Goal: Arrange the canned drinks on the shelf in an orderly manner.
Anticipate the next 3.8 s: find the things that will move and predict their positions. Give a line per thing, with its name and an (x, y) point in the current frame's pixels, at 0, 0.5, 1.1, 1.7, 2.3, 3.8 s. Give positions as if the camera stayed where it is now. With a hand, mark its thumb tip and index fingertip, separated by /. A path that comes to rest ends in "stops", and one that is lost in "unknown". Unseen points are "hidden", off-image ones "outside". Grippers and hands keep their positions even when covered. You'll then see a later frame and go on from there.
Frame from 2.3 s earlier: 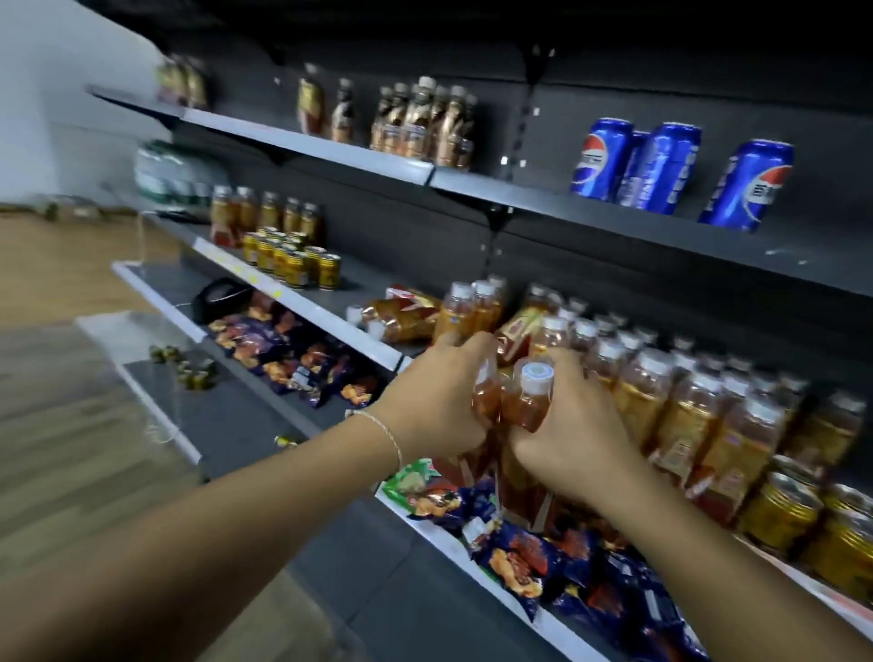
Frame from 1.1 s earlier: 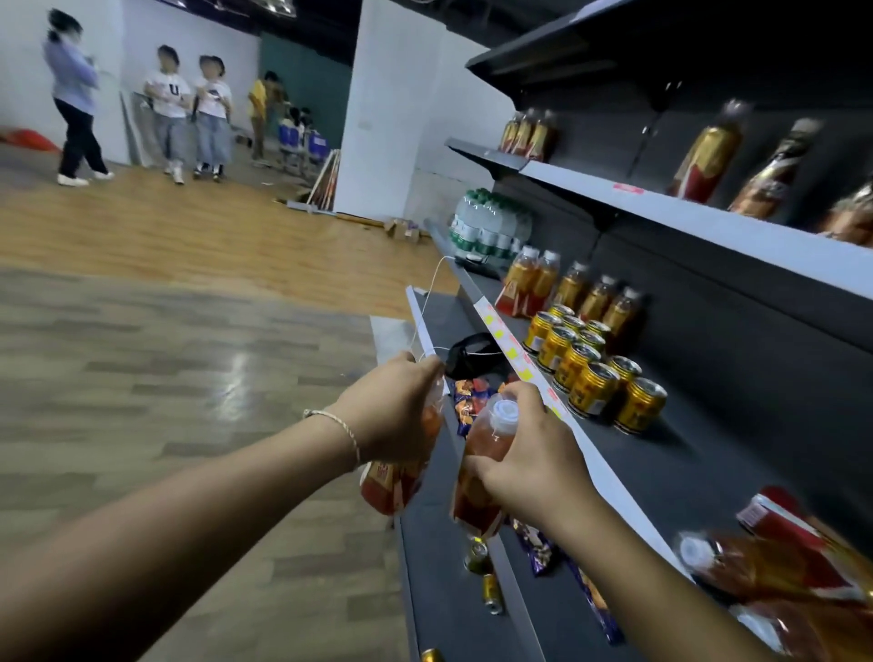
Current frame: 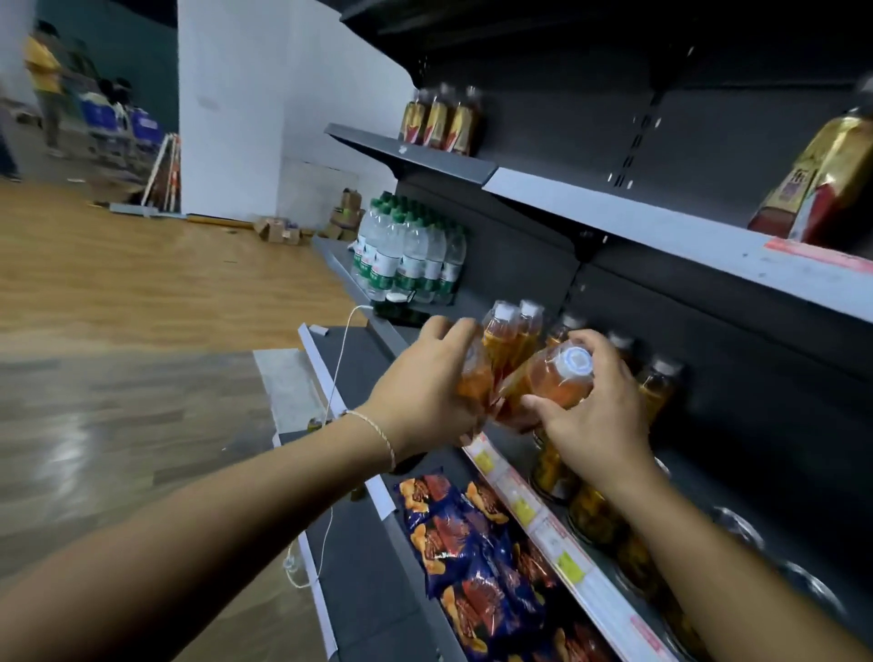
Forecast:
amber drink bottle with white cap: (471, 382) (509, 369) (523, 380) (528, 364) (519, 372) hidden
amber drink bottle with white cap: (543, 385) (553, 343) (555, 343) (538, 325) (538, 325) hidden
left hand: (474, 401)/(478, 336) (529, 368)/(530, 324) (536, 364)/(541, 330) (520, 369)/(544, 314) (561, 473)/(593, 423) unknown
right hand: (523, 402)/(565, 339) (534, 338)/(569, 295) (550, 345)/(561, 326) (574, 406)/(579, 405) (575, 483)/(606, 449) unknown

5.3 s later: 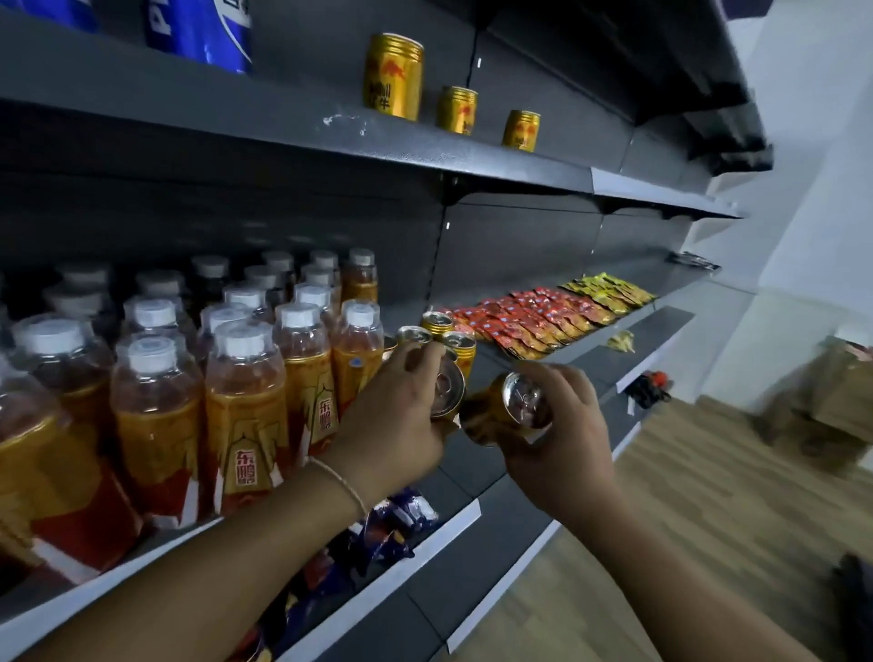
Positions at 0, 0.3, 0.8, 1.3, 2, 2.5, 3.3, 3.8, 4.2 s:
gold Red Bull can: (441, 389) (457, 318) (406, 292) (391, 303) (387, 324) (388, 321) (388, 321) hidden hidden
gold Red Bull can: (502, 408) (502, 320) (460, 282) (417, 295) (406, 322) (406, 322) (406, 322) (406, 322) hidden
amber drink bottle with white cap: hidden hidden (331, 280) (331, 280) (331, 280) (337, 292) (370, 272) (465, 253) (488, 338)
amber drink bottle with white cap: (360, 280) (360, 280) (360, 280) (360, 280) (360, 280) (358, 288) (400, 266) (491, 251) (525, 310)
left hand: (442, 424)/(446, 354) (452, 344)/(451, 282) (415, 311)/(395, 267) (392, 317)/(379, 296) (381, 310)/(374, 316) (355, 274)/(346, 266) (383, 271)/(379, 233) (463, 283)/(480, 217) (502, 367)/(507, 258)
right hand: (496, 437)/(512, 370) (499, 345)/(511, 295) (451, 296)/(457, 254) (407, 315)/(407, 298) (385, 302)/(371, 282) (358, 281)/(348, 247) (403, 270)/(407, 238) (494, 276)/(497, 216) (529, 333)/(532, 234)

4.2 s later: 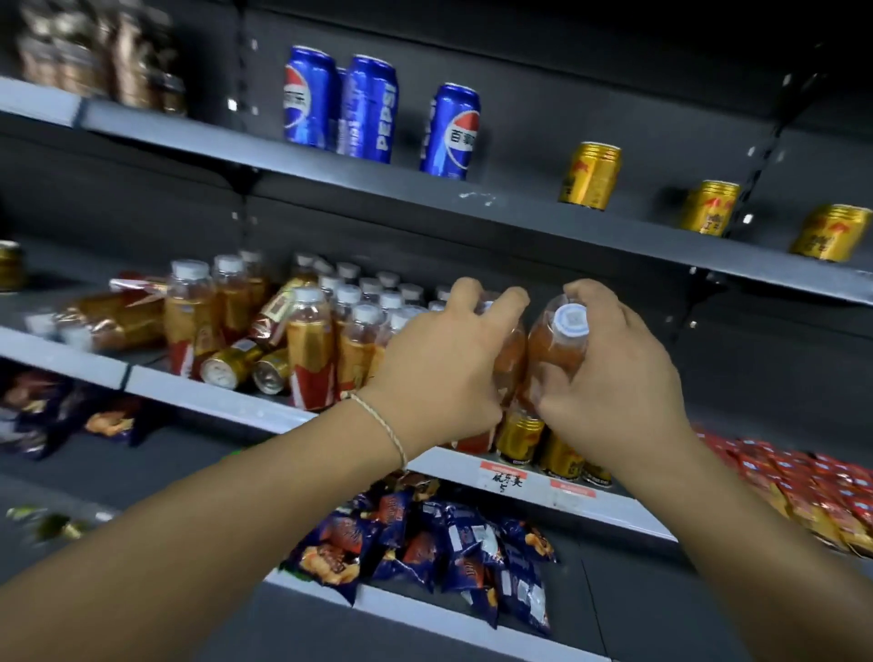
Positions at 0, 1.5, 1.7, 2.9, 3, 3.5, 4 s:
amber drink bottle with white cap: (496, 358) outside outside outside outside outside outside
amber drink bottle with white cap: (552, 355) outside outside outside outside outside outside
left hand: (491, 382)/(514, 291) outside outside outside outside outside outside
right hand: (540, 372)/(564, 285) outside outside outside outside outside/(8, 182) outside/(12, 183)

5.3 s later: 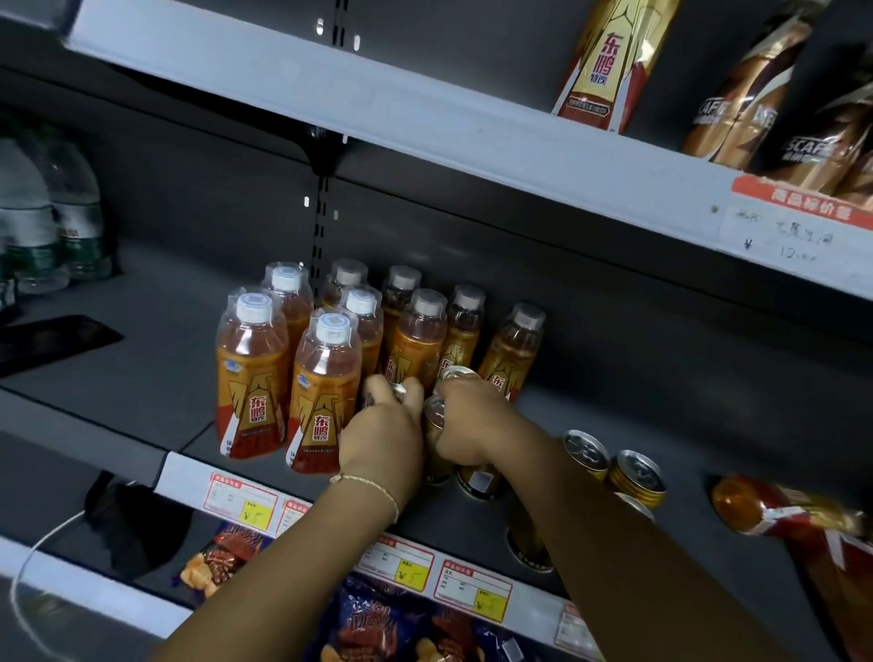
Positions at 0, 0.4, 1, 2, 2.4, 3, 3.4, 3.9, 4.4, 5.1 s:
gold Red Bull can: (391, 416) (396, 427) outside hidden hidden hidden outside outside outside outside
gold Red Bull can: (439, 437) (453, 423) outside hidden hidden hidden outside outside outside outside
left hand: (402, 429)/(405, 367) (389, 460)/(406, 387) outside unknown
right hand: (430, 434)/(438, 407) (445, 438)/(457, 369) outside unknown

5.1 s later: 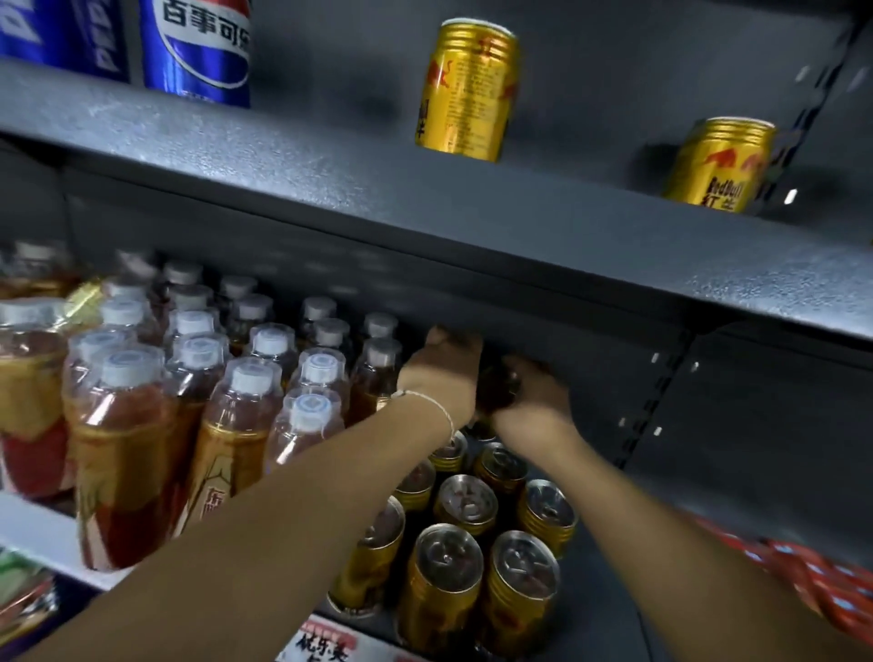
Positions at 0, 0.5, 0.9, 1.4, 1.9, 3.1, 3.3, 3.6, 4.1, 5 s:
gold Red Bull can: (450, 389) (442, 404) (442, 424) (428, 414) hidden hidden hidden hidden hidden hidden
gold Red Bull can: (496, 389) (490, 412) (493, 421) (480, 428) (459, 438) hidden hidden hidden hidden hidden
amber drink bottle with white cap: (232, 444) (232, 444) (232, 444) (228, 455) (224, 466) (84, 562) (40, 613) outside outside outside
amber drink bottle with white cap: (303, 444) (303, 444) (303, 444) (303, 444) (299, 494) (221, 548) (167, 604) outside outside outside
left hand: (451, 375)/(464, 337) (450, 404)/(442, 386) (453, 413)/(449, 423) (381, 318)/(371, 308) (258, 423)/(290, 372) (64, 531)/(143, 414) (4, 578)/(109, 445) outside outside outside
right hand: (482, 404)/(485, 375) (467, 431)/(474, 413) (471, 424)/(478, 428) (423, 360)/(415, 336) (265, 464)/(292, 383) (150, 489)/(199, 454) (83, 536)/(144, 498) outside outside outside

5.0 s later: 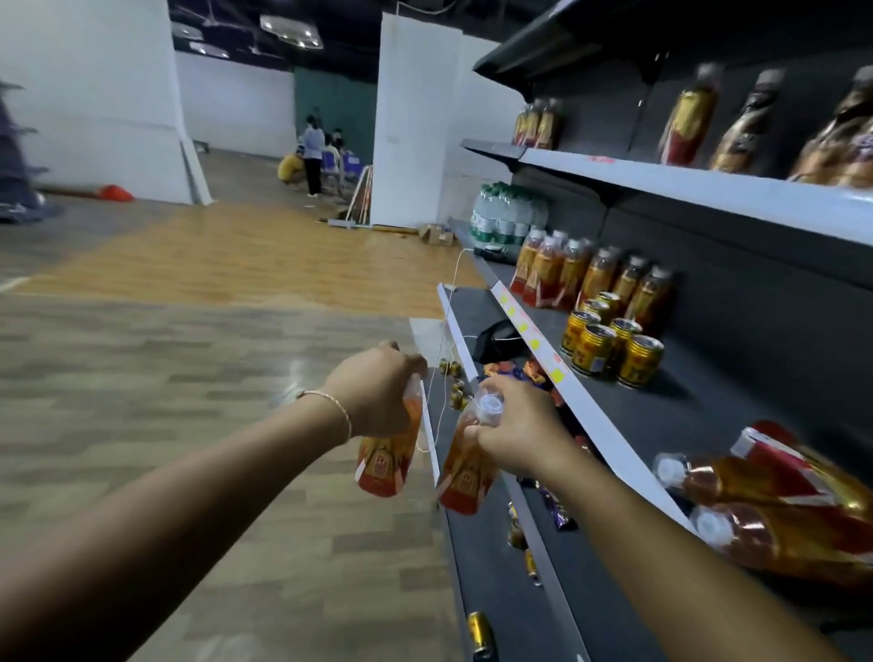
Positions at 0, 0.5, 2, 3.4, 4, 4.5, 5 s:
amber drink bottle with white cap: (390, 440) (429, 360) (543, 281) (545, 280) (545, 280) (545, 280) hidden
amber drink bottle with white cap: (471, 455) (477, 359) (575, 275) (579, 266) (579, 266) hidden hidden
gold Red Bull can: (592, 348) (592, 348) (592, 348) (587, 350) (582, 340) (633, 386) outside
gold Red Bull can: hidden hidden (577, 320) (582, 336) (570, 329) (598, 387) outside
left hand: (410, 399)/(427, 371) (443, 323)/(454, 312) (553, 255)/(557, 242) (569, 336)/(602, 317) (561, 338)/(589, 308) (584, 386)/(625, 357) outside
right hand: (468, 426)/(475, 394) (475, 335)/(489, 320) (569, 258)/(587, 248) (579, 345)/(611, 330) (561, 347)/(593, 319) (592, 414)/(641, 372) outside

